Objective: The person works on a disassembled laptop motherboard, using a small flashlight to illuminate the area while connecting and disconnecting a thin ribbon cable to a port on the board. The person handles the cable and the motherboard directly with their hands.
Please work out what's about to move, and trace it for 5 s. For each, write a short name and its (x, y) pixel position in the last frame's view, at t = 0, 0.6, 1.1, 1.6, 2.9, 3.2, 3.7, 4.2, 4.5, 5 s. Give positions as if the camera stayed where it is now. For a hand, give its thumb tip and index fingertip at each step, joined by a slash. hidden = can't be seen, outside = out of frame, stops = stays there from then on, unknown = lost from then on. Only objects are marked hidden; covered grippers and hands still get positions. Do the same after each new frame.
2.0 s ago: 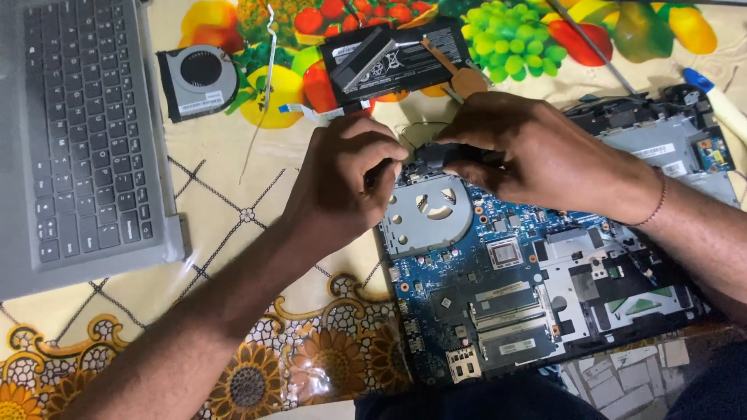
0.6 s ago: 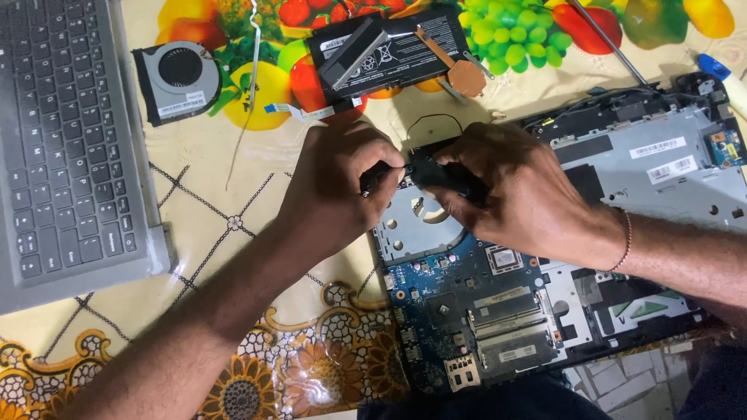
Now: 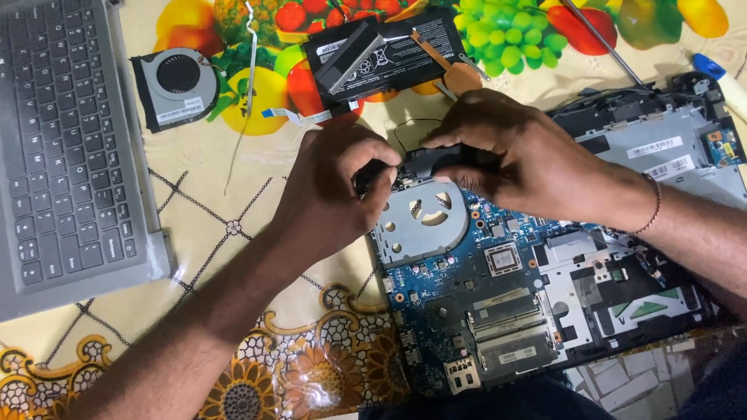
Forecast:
small black speaker module with thin wire: (427, 160) (425, 160) (438, 157) (432, 160) (437, 158) (436, 159) (433, 158) (430, 152) (434, 143) (434, 158)
left hand: (391, 174)/(392, 164) (389, 169)/(403, 155) (408, 172)/(407, 162) (408, 170)/(407, 162) (405, 166)/(406, 159) (404, 165)/(406, 159) (404, 165)/(403, 158) (393, 155)/(396, 144) (405, 170)/(403, 134) (410, 162)/(401, 156)
right hand: (447, 184)/(428, 147) (445, 180)/(426, 149) (476, 145)/(438, 139) (465, 164)/(443, 152) (474, 153)/(450, 148) (475, 155)/(450, 148) (470, 164)/(445, 144) (469, 155)/(453, 136) (473, 137)/(463, 124) (467, 152)/(450, 146)

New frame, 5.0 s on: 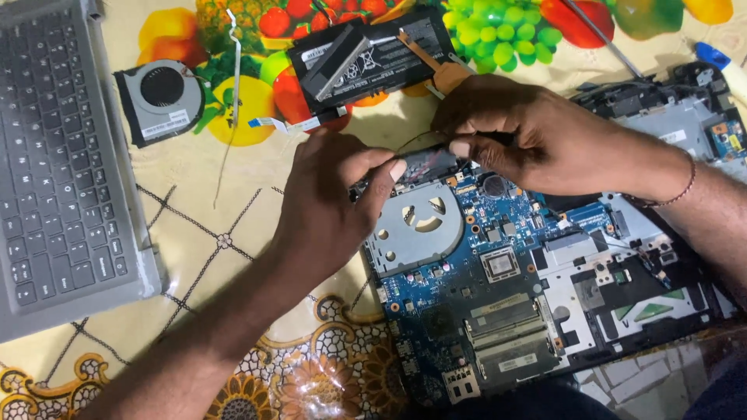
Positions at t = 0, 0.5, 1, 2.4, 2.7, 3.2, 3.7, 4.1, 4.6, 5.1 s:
small black speaker module with thin wire: (425, 162) (419, 149) (412, 126) (425, 161) (426, 162) (433, 163) (435, 161) (443, 157) stops
left hand: (399, 168)/(391, 161) (386, 148)/(386, 139) (379, 143)/(376, 101) (384, 172)/(392, 157) (397, 176)/(401, 168) (403, 179)/(407, 172) (406, 180)/(416, 157) (407, 177)/(428, 169) (411, 186)/(430, 172) (402, 191)/(429, 173)
right hand: (459, 155)/(441, 149) (453, 164)/(422, 126) (440, 159)/(442, 126) (445, 189)/(445, 157) (441, 189)/(447, 167) (480, 133)/(457, 131) (467, 163)/(449, 148) (479, 154)/(454, 144) (474, 155)/(455, 148) (471, 156)/(446, 142)

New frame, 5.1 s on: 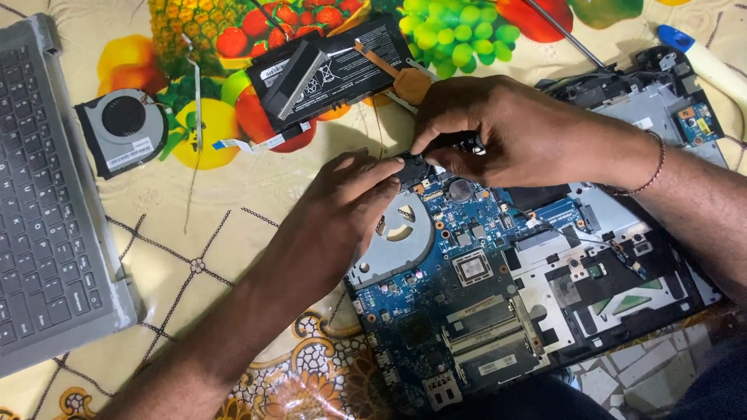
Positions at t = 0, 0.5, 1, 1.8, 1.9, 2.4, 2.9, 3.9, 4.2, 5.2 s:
left hand: (372, 203)/(397, 183) (377, 207)/(396, 180) (389, 188)/(394, 177) (378, 187)/(392, 172) (380, 186)/(391, 174) (383, 191)/(398, 178) (376, 187)/(392, 174) stops
right hand: (435, 164)/(409, 152) (439, 168)/(450, 170) (444, 147)/(423, 134) (437, 162)/(421, 151) (434, 161)/(416, 153) (454, 150)/(432, 145) (443, 163)/(421, 155) (424, 170)/(427, 157) (424, 161)/(425, 151) (430, 147)/(419, 152)

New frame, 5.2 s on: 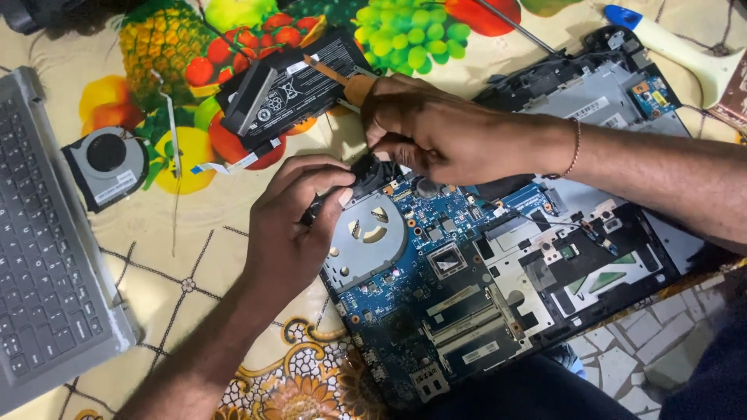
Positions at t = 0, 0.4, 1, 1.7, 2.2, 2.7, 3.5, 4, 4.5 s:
small black speaker module with thin wire: (370, 173) (371, 172) (372, 171) (369, 169) (375, 166) (370, 168) (346, 179) (341, 183) (335, 182)
left hand: (338, 190)/(352, 176) (341, 200)/(360, 183) (356, 203)/(362, 177) (338, 203)/(355, 173) (349, 205)/(368, 167) (346, 212)/(370, 175) (308, 200)/(304, 195) (296, 218)/(312, 223) (311, 191)/(313, 183)
right hand: (392, 148)/(380, 154) (404, 123)/(405, 116) (396, 155)/(391, 140) (408, 165)/(392, 158) (423, 162)/(400, 157) (414, 161)/(393, 152) (419, 145)/(395, 136) (387, 186)/(353, 188) (391, 195)/(372, 188)

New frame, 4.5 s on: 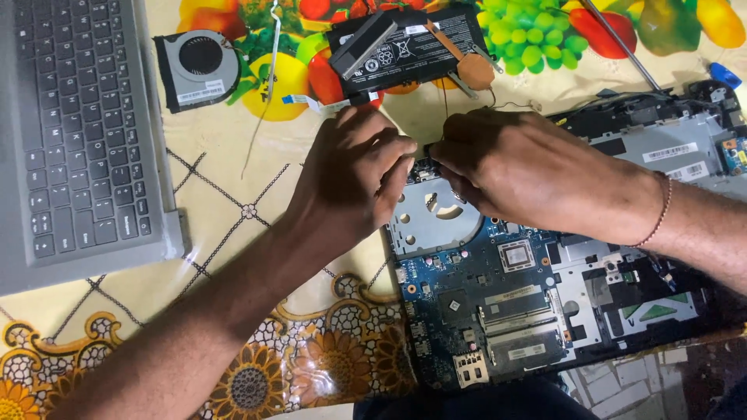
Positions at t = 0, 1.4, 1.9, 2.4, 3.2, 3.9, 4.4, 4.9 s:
small black speaker module with thin wire: (432, 152) (442, 150) (450, 152) (449, 154) (460, 153) (475, 154) (471, 146) (430, 87)
left hand: (410, 152)/(413, 145) (410, 159)/(413, 161) (421, 163)/(411, 170) (419, 160)/(419, 164) (432, 149)/(431, 142) (448, 158)/(465, 152) (446, 156)/(461, 126) (415, 109)/(414, 87)
right hand: (474, 181)/(458, 169) (463, 156)/(443, 134) (464, 158)/(446, 135) (463, 156)/(444, 135) (501, 132)/(467, 114) (502, 107)/(496, 97) (521, 110)/(498, 96) (454, 179)/(457, 183)

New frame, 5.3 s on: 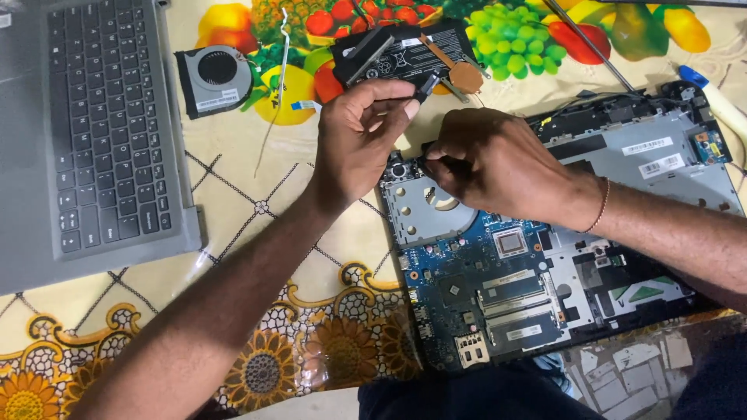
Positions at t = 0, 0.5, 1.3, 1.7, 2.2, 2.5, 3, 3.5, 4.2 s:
small black speaker module with thin wire: (426, 87) (425, 86) (413, 119) (422, 76) (431, 93) (431, 84) (427, 81) (430, 81) (433, 96)
left hand: (416, 109)/(413, 88) (414, 108)/(412, 86) (407, 133)/(419, 109) (402, 104)/(409, 79) (420, 108)/(428, 78) (430, 116)/(438, 95) (419, 108)/(423, 93) (413, 104)/(424, 90) (429, 120)/(430, 80)
right hand: (435, 162)/(428, 162) (435, 181)/(435, 171) (447, 196)/(419, 160) (454, 157)/(447, 142) (450, 130)/(445, 124) (449, 123)/(442, 114) (427, 123)/(440, 108) (439, 114)/(458, 113) (445, 101)/(441, 96)

